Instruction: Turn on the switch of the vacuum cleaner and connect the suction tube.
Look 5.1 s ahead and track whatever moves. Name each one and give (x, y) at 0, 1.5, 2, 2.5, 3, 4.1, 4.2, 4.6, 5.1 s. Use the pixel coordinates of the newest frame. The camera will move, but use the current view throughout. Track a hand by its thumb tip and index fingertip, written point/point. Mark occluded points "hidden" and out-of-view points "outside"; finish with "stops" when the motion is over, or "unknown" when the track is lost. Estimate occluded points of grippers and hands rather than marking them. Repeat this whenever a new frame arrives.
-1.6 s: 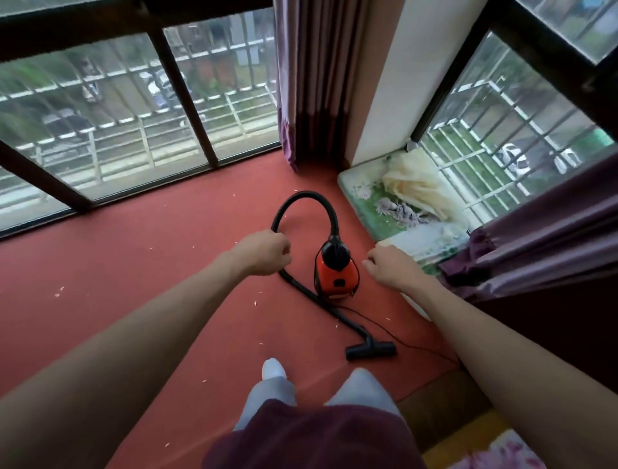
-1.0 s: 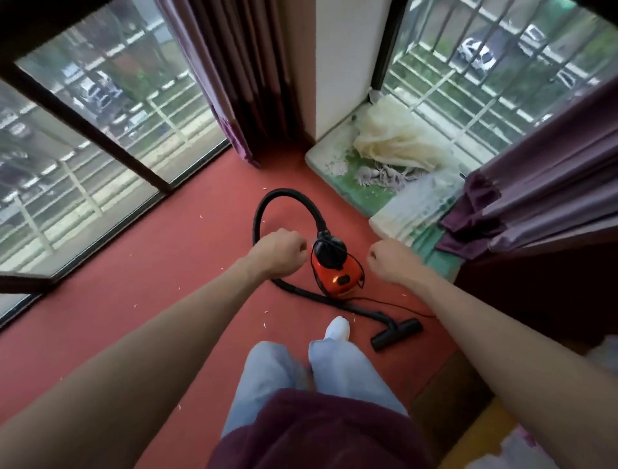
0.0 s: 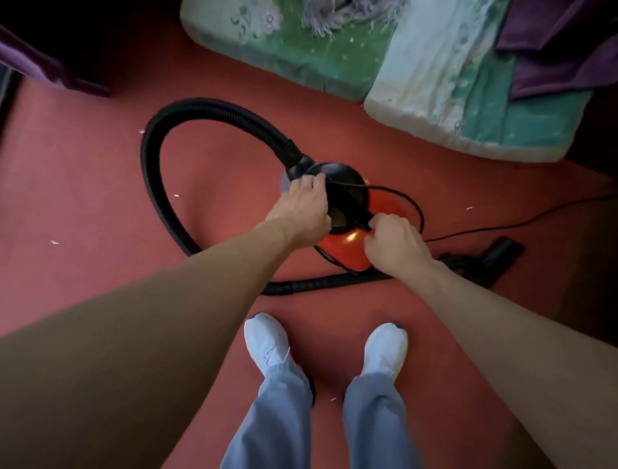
black suction hose with floor nozzle: (299, 286) (299, 286) (299, 286) (299, 286) (299, 286) (284, 322) (281, 335) (236, 450) outside
left hand: (318, 211)/(319, 175) (379, 222)/(366, 213) (377, 222)/(368, 213) (282, 284)/(276, 287) (234, 309)/(234, 315) (251, 343)/(241, 329) (250, 365)/(235, 347) outside unknown
right hand: (374, 234)/(373, 226) (369, 268)/(382, 233) (373, 272)/(379, 237) (349, 311)/(345, 323) (291, 328)/(283, 337) (292, 301)/(291, 309) (294, 312)/(295, 321) (238, 426)/(243, 419) outside

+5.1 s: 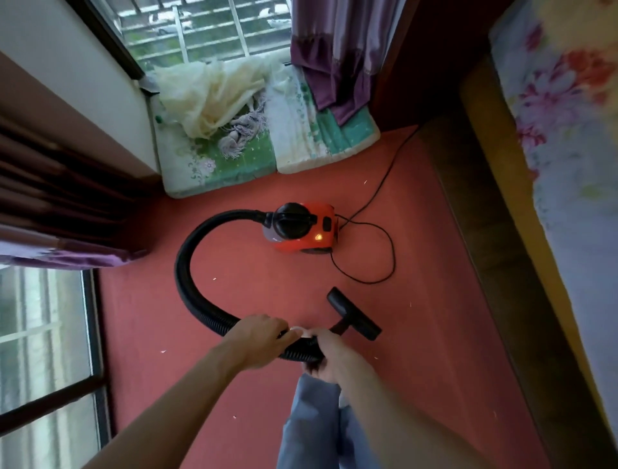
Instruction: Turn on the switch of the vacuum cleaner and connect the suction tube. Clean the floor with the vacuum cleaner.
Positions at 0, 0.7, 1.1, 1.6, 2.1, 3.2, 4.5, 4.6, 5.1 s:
red and black vacuum cleaner: (301, 227) (310, 248) (305, 269) (301, 251) stops
black suction hose with floor nozzle: (304, 350) outside outside outside (403, 420) (311, 401) outside outside (356, 467)
left hand: (301, 327)/(276, 343) outside outside outside (412, 433)/(369, 436) (326, 400)/(298, 393) outside outside outside/(340, 462)
right hand: (301, 338)/(301, 342) outside unknown

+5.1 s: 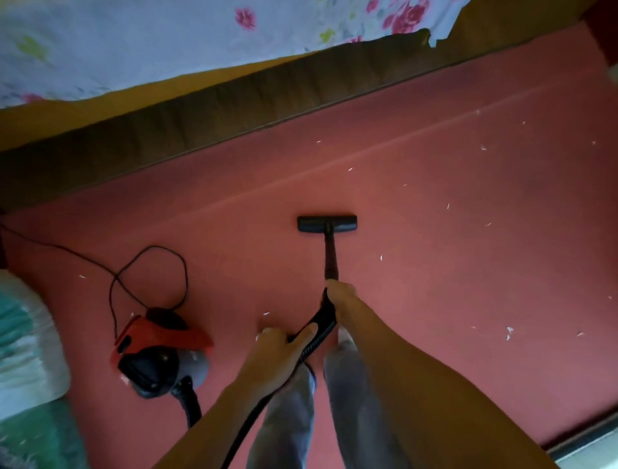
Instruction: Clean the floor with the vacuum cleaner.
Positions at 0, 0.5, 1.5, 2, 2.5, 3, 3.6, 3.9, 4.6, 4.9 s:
red and black vacuum cleaner: (159, 355) (159, 355) (159, 355) (159, 355) (159, 355) (159, 355) (159, 355) (165, 356) (226, 364) (281, 247)
black suction hose with floor nozzle: (324, 316) (355, 259) (363, 221) (335, 197) (309, 177) (347, 227) (339, 302) (374, 286) (454, 176) (501, 71)
left hand: (313, 323)/(295, 358) (349, 260)/(330, 293) (363, 217)/(358, 241) (331, 192)/(332, 194) (304, 183)/(302, 169) (332, 221)/(346, 205) (323, 292)/(331, 288) (369, 291)/(380, 289) (462, 166)/(471, 151) (500, 55)/(512, 43)
right hand: (326, 290)/(322, 294) (354, 237)/(348, 243) (361, 196)/(362, 208) (331, 170)/(330, 183) (317, 149)/(315, 157) (365, 214)/(355, 221) (359, 283)/(347, 289) (378, 266)/(376, 273) (463, 171)/(465, 164) (515, 75)/(510, 68)

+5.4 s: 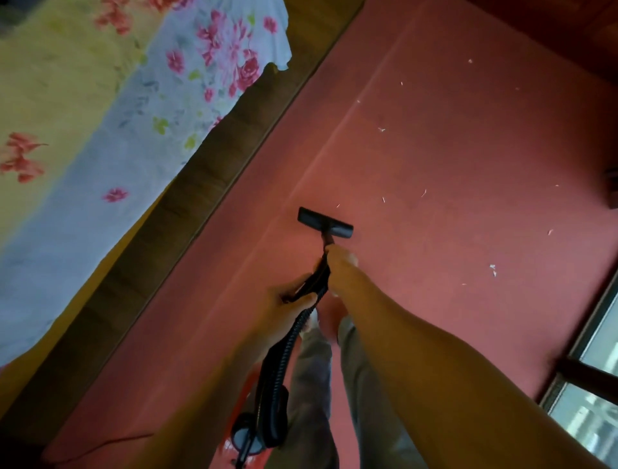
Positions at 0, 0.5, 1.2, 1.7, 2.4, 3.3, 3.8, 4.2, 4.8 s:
black suction hose with floor nozzle: (320, 278) (329, 263) (329, 274) (331, 278) (363, 273) (382, 264) (400, 251) (393, 243) (516, 245)
left hand: (311, 298)/(318, 288) (328, 272)/(332, 270) (325, 283)/(327, 268) (329, 280)/(331, 274) (358, 285)/(365, 264) (384, 276)/(384, 260) (404, 264)/(402, 246) (403, 261)/(403, 235) (496, 270)/(511, 237)
right hand: (323, 250)/(316, 257) (334, 238)/(333, 245) (336, 250)/(335, 260) (335, 255)/(331, 263) (372, 253)/(367, 262) (387, 243)/(382, 250) (402, 226)/(397, 233) (399, 216)/(393, 222) (543, 208)/(526, 212)

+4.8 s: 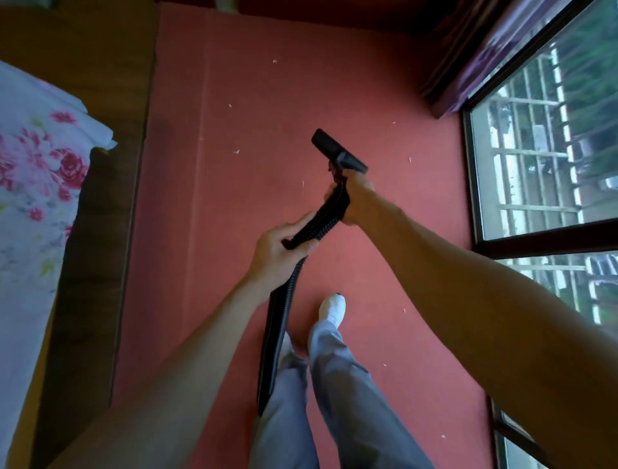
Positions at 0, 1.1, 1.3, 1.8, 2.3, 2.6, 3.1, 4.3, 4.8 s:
black suction hose with floor nozzle: (330, 212) (403, 290) (396, 289) (390, 268) (384, 251) (396, 248) (406, 220) (460, 164) (453, 162)
left hand: (317, 244)/(314, 212) (412, 296)/(416, 279) (405, 292)/(402, 279) (392, 269)/(396, 256) (392, 253)/(395, 243) (404, 251)/(401, 239) (408, 219)/(406, 211) (474, 158)/(470, 152) (462, 161)/(458, 156)
right hand: (337, 171)/(329, 180) (398, 276)/(394, 277) (393, 271)/(391, 276) (391, 251)/(389, 259) (385, 236)/(384, 243) (396, 232)/(392, 238) (408, 206)/(404, 212) (451, 156)/(446, 163) (444, 154)/(442, 163)

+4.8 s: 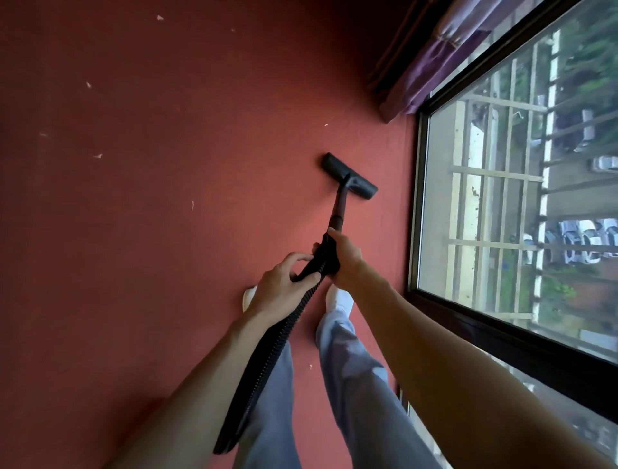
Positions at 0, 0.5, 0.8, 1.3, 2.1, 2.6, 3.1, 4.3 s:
black suction hose with floor nozzle: (324, 257) (318, 261) (329, 245) (332, 260) (331, 227) (323, 261) (312, 240) (294, 343)
left hand: (321, 275)/(320, 261) (322, 272)/(319, 255) (340, 258)/(335, 238) (330, 271)/(330, 258) (339, 238)/(330, 221) (326, 277)/(319, 258) (318, 260)/(302, 237) (302, 364)/(285, 351)
right hand: (324, 232)/(322, 242) (318, 224)/(315, 233) (334, 205)/(334, 205) (337, 222)/(333, 216) (333, 185)/(332, 192) (315, 211)/(315, 211) (298, 198)/(300, 202) (263, 308)/(257, 288)

